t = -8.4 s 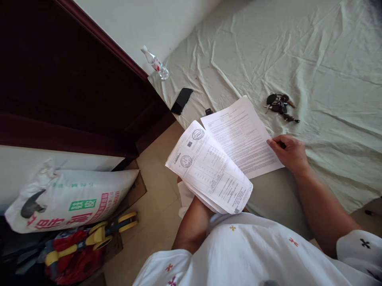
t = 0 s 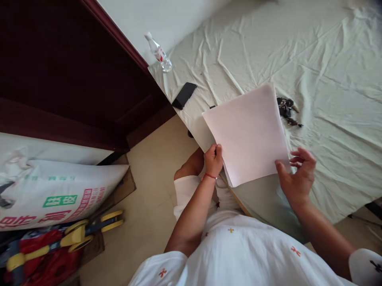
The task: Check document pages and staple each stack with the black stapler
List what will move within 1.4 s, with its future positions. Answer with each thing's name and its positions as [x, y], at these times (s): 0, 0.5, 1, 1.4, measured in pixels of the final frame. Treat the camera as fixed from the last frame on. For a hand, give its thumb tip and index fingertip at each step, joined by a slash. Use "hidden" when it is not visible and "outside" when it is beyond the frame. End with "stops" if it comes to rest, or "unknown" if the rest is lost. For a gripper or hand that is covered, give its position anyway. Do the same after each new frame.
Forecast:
stack of white document pages: [248, 137] [243, 144] [250, 153] [255, 159]
left hand: [220, 143]/[218, 155] [221, 144]/[219, 155] [223, 161]/[218, 171] [227, 154]/[226, 159]
right hand: [276, 162]/[292, 150] [268, 157]/[267, 153] [263, 142]/[263, 134] [267, 151]/[268, 155]

